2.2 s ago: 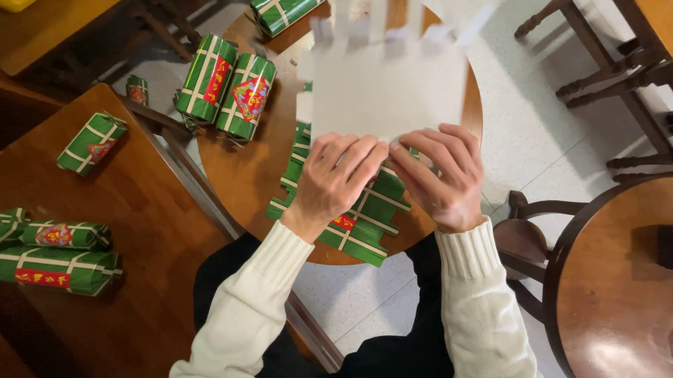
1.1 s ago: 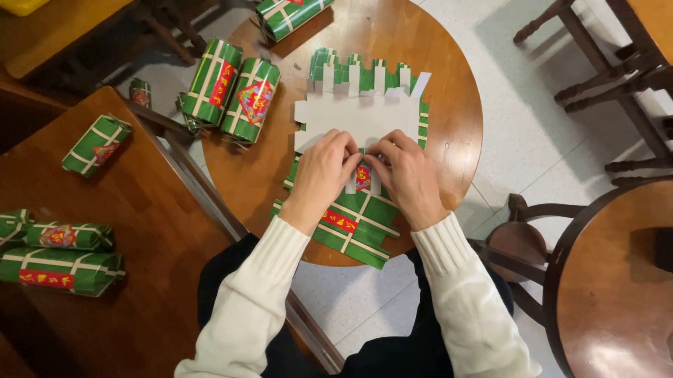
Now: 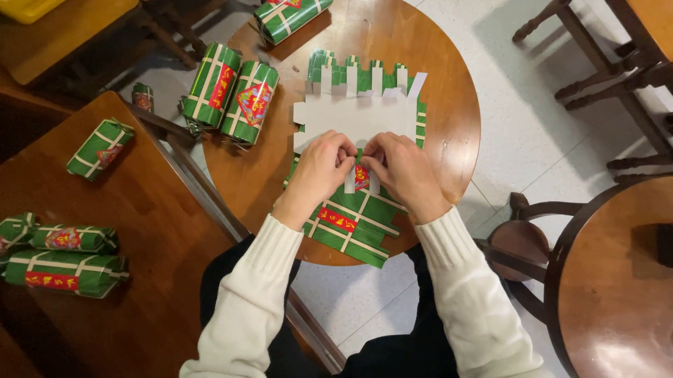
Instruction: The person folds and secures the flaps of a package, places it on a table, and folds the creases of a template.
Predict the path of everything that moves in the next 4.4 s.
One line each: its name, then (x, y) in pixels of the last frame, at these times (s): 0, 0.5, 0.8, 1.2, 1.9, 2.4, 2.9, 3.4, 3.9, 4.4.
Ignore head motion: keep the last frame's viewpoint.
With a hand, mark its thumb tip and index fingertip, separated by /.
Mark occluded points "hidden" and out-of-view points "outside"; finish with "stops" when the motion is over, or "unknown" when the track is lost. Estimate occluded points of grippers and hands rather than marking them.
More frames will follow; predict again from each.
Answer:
green printed cardboard box template with white back: (360, 124) (360, 123) (359, 122) (359, 119) (378, 116) (379, 116) (380, 115) (380, 114) (380, 116) (384, 111)
left hand: (352, 161)/(352, 157) (353, 161)/(350, 156) (357, 162)/(348, 160) (346, 139)/(346, 134) (356, 166)/(349, 161) (354, 150)/(351, 152) (357, 148)/(351, 141) (356, 156)/(354, 142) (356, 146)/(350, 142) (333, 144)/(347, 129)
right hand: (363, 162)/(369, 156) (370, 162)/(372, 156) (363, 162)/(373, 157) (367, 161)/(369, 153) (381, 159)/(377, 140) (366, 153)/(364, 143) (363, 144)/(375, 144) (361, 144)/(372, 141) (364, 155)/(374, 150) (373, 151)/(374, 145)

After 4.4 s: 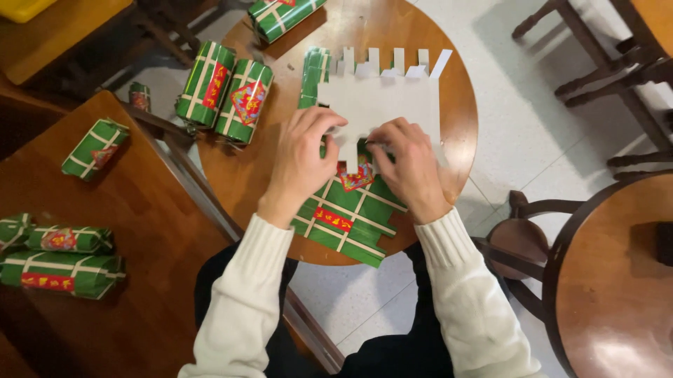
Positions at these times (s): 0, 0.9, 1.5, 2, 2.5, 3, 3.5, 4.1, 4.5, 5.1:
green printed cardboard box template with white back: (382, 107) (384, 115) (385, 115) (386, 114) (381, 115) (373, 112) (371, 115) (362, 137) (368, 114) (372, 120)
left hand: (331, 141)/(344, 126) (338, 152)/(335, 153) (336, 154)/(336, 147) (335, 157)/(337, 146) (338, 156)/(335, 142) (328, 144)/(318, 136) (316, 135)/(287, 91) (297, 155)/(293, 134) (302, 133)/(297, 119) (300, 153)/(315, 135)
right hand: (370, 148)/(372, 142) (347, 164)/(349, 153) (345, 153)/(348, 148) (345, 155)/(349, 145) (342, 149)/(345, 144) (444, 123)/(452, 114) (423, 142)/(444, 111) (427, 152)/(434, 140) (432, 134)/(441, 120) (469, 139)/(458, 117)

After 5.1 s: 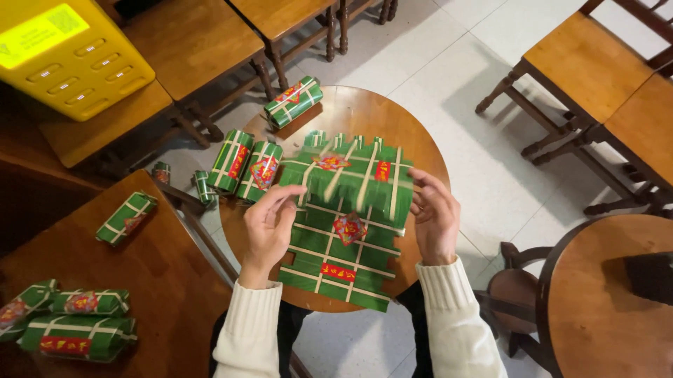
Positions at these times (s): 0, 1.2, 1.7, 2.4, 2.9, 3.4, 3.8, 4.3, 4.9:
green printed cardboard box template with white back: (349, 178) (343, 152) (342, 144) (345, 145) (331, 204) (338, 209) (338, 205) (343, 212) (344, 208)
left hand: (294, 204)/(305, 190) (318, 184)/(313, 173) (315, 176)/(299, 155) (319, 170)/(277, 137) (295, 219)/(242, 184) (306, 214)/(292, 165) (305, 199)/(301, 165) (316, 200)/(316, 183) (315, 192)/(306, 172)
right hand: (427, 190)/(417, 174) (388, 203)/(396, 159) (383, 175)/(397, 166) (381, 180)/(403, 159) (369, 232)/(372, 216) (401, 197)/(403, 163) (392, 196)/(399, 158) (418, 177)/(402, 179) (391, 188)/(400, 173)

